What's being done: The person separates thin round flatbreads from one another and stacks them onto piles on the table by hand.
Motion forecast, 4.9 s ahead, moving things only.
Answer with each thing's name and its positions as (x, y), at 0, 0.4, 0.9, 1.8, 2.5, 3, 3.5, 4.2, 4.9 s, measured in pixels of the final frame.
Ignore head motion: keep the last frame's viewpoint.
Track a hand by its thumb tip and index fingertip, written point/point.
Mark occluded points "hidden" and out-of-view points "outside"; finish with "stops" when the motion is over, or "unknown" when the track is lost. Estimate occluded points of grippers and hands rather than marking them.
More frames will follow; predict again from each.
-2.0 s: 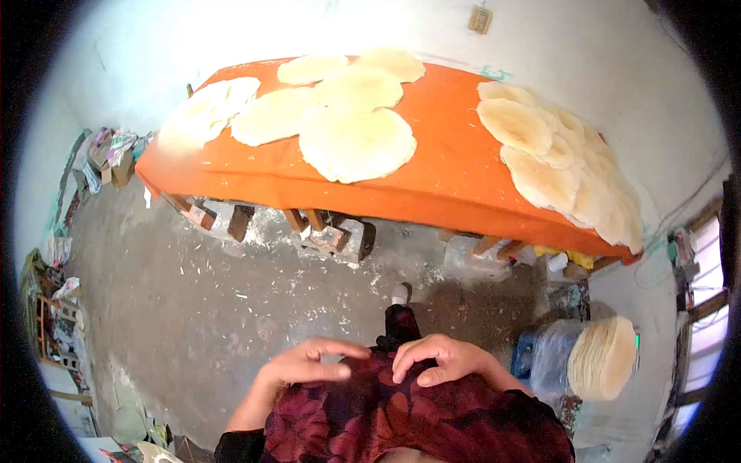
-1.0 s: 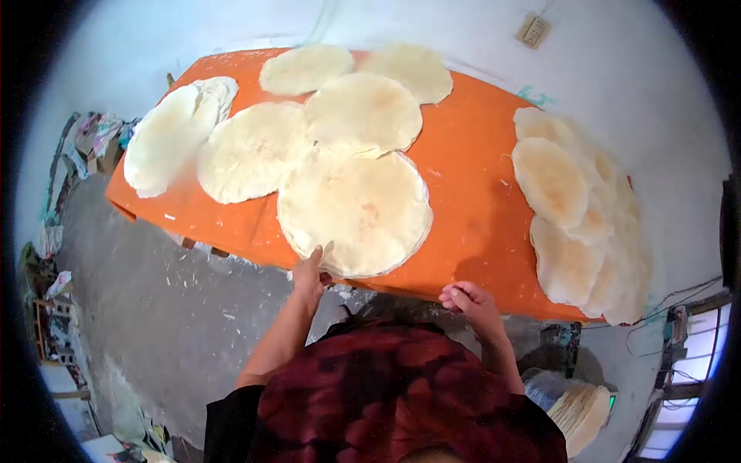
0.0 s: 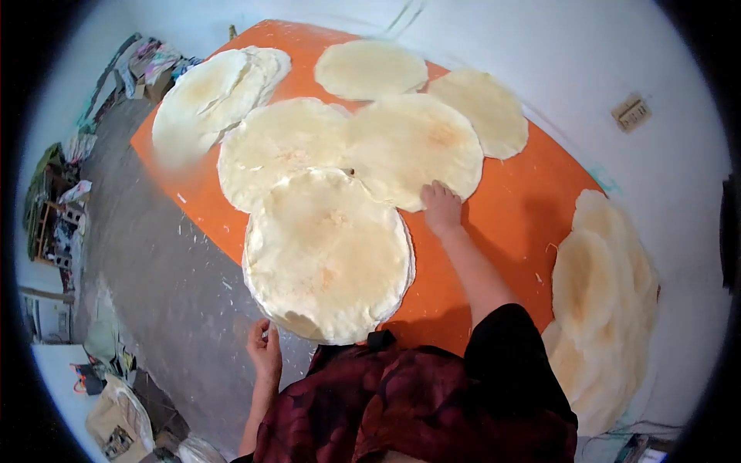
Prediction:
thin bunch of round flatbreads: (415, 150) (400, 190) (377, 246) (367, 252) (365, 252) (377, 252) (359, 241) (372, 254) (362, 249)
thin round flatbread: hidden hidden hidden hidden hidden (291, 274) (574, 294) (521, 378) (454, 383)
left hand: (272, 329)/(268, 321) (311, 269)/(327, 257) (332, 272)/(339, 259) (310, 285)/(315, 277) (316, 278)/(323, 269) (319, 274)/(321, 264) (296, 259)/(304, 257) (299, 264)/(314, 260) (305, 262)/(316, 260)
right hand: (430, 200)/(428, 190) (386, 235)/(395, 231) (345, 293)/(359, 267) (523, 145)/(524, 144) (328, 279)/(333, 276) (347, 260)/(348, 258) (617, 322)/(619, 311) (485, 342)/(507, 333) (320, 281)/(324, 266)

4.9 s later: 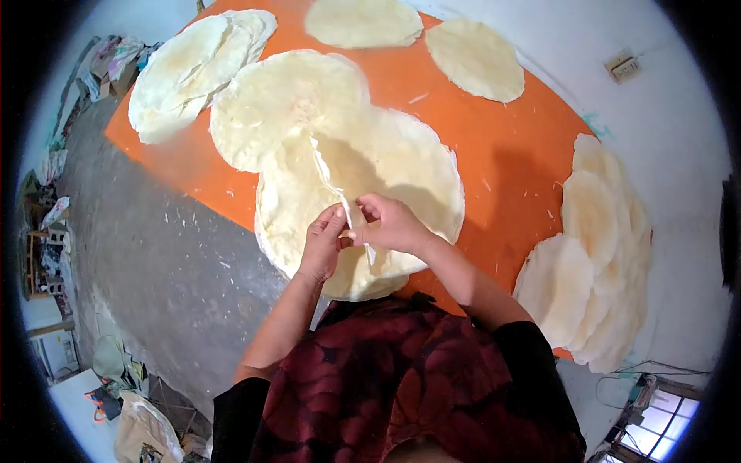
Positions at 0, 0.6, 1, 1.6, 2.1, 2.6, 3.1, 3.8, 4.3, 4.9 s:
thin bunch of round flatbreads: (394, 191) (389, 208) (360, 220) (373, 221) (397, 216) (399, 218) (356, 237) (357, 217) (336, 207) (601, 176)
thin round flatbread: hidden (347, 226) (420, 197) (407, 156) (380, 217) (360, 227) (378, 222) (455, 206) (575, 287) (623, 357)
left hand: (340, 209)/(350, 206) (340, 236)/(341, 228) (313, 236)/(315, 231) (309, 233)/(315, 227) (320, 230)/(333, 224) (341, 242)/(342, 232) (307, 238)/(312, 232) (291, 215)/(296, 213) (315, 193)/(318, 189) (605, 235)/(611, 233)
right hand: (358, 228)/(358, 213) (363, 241)/(366, 243) (462, 173)/(457, 178) (441, 225)/(440, 213) (348, 258)/(361, 236) (353, 235)/(353, 237) (407, 209)/(402, 205) (509, 186)/(498, 180) (634, 269)/(629, 264) (643, 366)/(641, 360)

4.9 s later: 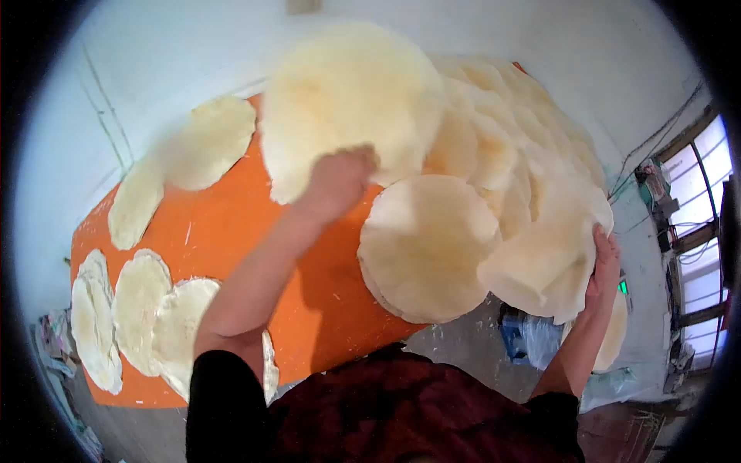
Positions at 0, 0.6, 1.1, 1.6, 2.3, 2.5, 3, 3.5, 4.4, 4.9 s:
thin bunch of round flatbreads: (350, 110) (383, 190) (383, 190) hidden hidden hidden hidden hidden hidden hidden
thin round flatbread: (550, 255) (463, 241) (417, 228) (360, 240) (303, 295) stops
small stack of round flatbreads: (211, 142) (211, 142) (211, 142) (211, 142) (210, 141) (205, 138) (252, 296) (213, 289) (209, 318) (214, 315)
left hand: (362, 180)/(369, 169) (318, 293)/(313, 272) (226, 366)/(221, 355) (234, 375)/(227, 361) (219, 390)/(213, 387) (212, 382)/(210, 379) (173, 331)/(193, 311) (194, 365)/(193, 354) (187, 369)/(196, 363) (206, 368)/(204, 360)
right hand: (600, 226)/(594, 216) (530, 145)/(527, 137) (445, 246)/(442, 247) (407, 231)/(422, 217) (225, 148)/(226, 153) (209, 145)/(211, 143) (240, 234)/(238, 237) (140, 249)/(140, 240) (199, 370)/(201, 357) (204, 357)/(204, 345)

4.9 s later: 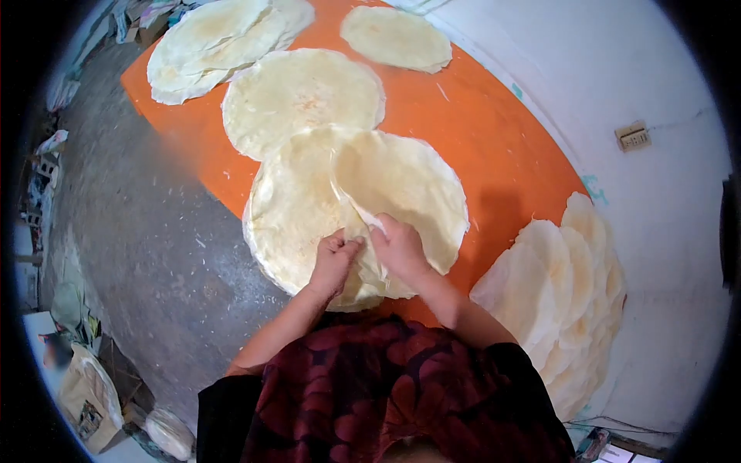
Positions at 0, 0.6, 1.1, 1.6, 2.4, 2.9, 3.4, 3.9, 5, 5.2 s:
small stack of round flatbreads: (396, 208) (373, 217) (358, 234) (355, 222) (353, 218) (355, 214) (351, 221) (373, 205) (368, 224) (363, 223)
thin round flatbread: (370, 214) (514, 185) (403, 173) (340, 228) (338, 222) (341, 216) (348, 213) (335, 204) (536, 229) (550, 185)
left hand: (360, 241)/(366, 234) (309, 237)/(309, 235) (304, 244)/(316, 237) (314, 242)/(326, 231) (329, 250)/(330, 243) (330, 248)/(328, 249) (314, 249)/(311, 251) (334, 210)/(336, 206) (291, 208)/(298, 210) (287, 209)/(293, 210)
right hand: (371, 233)/(378, 222) (574, 170)/(576, 176) (383, 209)/(384, 211) (330, 263)/(340, 247) (340, 260)/(337, 248) (343, 257)/(347, 251) (386, 223)/(378, 222) (338, 218)/(349, 202) (542, 204)/(541, 204) (581, 167)/(575, 164)

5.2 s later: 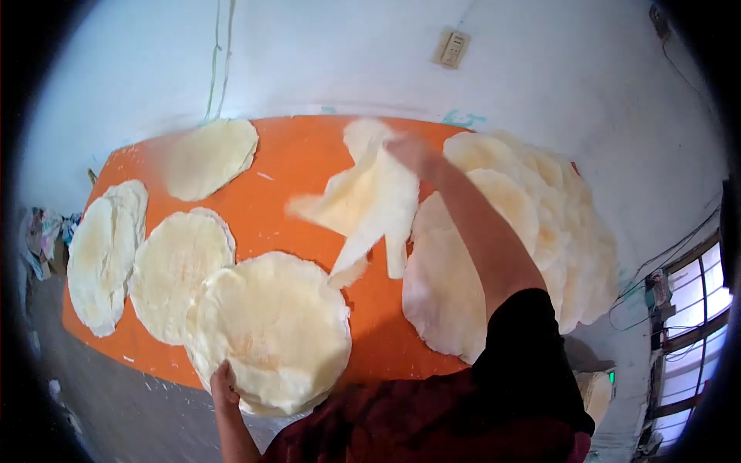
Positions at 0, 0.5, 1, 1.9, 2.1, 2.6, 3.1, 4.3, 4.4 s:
small stack of round flatbreads: (281, 331) (280, 328) (279, 326) (277, 331) (255, 345) (258, 338) (264, 352) (259, 350) (257, 349)
thin round flatbread: (365, 197) (451, 154) (447, 166) stops
thin round flatbread: hidden hidden hidden (240, 342) (250, 331) (349, 213) (230, 339) (248, 340) (246, 342)
left hand: (224, 362)/(231, 358) (222, 362)/(230, 358) (221, 367)/(226, 362) (237, 371)/(245, 365) (230, 377)/(238, 377) (223, 379)/(227, 377) (226, 387)/(233, 377) (219, 385)/(236, 374) (217, 384)/(234, 373)
right hand: (385, 147)/(384, 147) (477, 193)/(477, 195) (470, 205)/(470, 208) (244, 352)/(246, 350) (287, 280)/(287, 283) (422, 107)/(429, 109) (279, 377)/(269, 372) (280, 392)/(271, 385) (277, 394)/(273, 391)

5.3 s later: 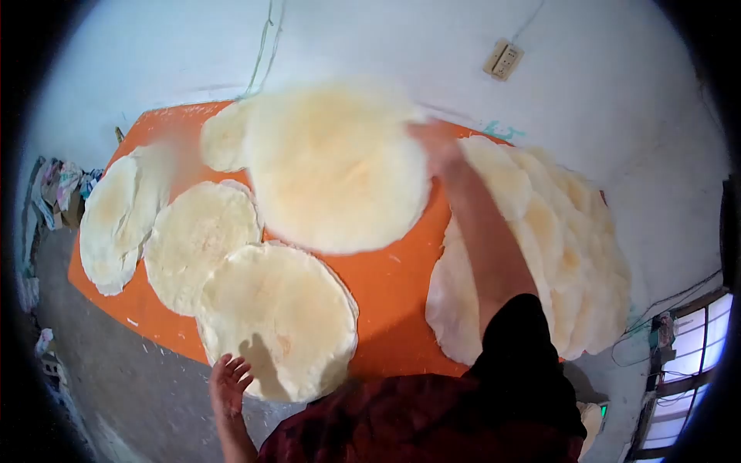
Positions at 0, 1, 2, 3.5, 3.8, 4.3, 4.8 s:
small stack of round flatbreads: (284, 321) (268, 333) (268, 326) (291, 329) (287, 328) stops
thin round flatbread: (336, 168) (255, 279) (255, 279) (255, 279) (255, 279) (255, 279) hidden
thin round flatbread: hidden (260, 336) (304, 262) (266, 344) (264, 343) (393, 248) (314, 232)
left hand: (220, 361)/(229, 357) (217, 374)/(219, 361) (232, 373)/(228, 359) (245, 367)/(254, 360) (246, 369)/(253, 365) (237, 363)/(243, 362) (227, 356)/(232, 349)
right hand: (414, 129)/(403, 125) (261, 355)/(256, 324) (336, 206)/(345, 202) (267, 379)/(265, 359) (262, 370)/(262, 354) (452, 230)/(448, 222) (324, 316)/(312, 297)

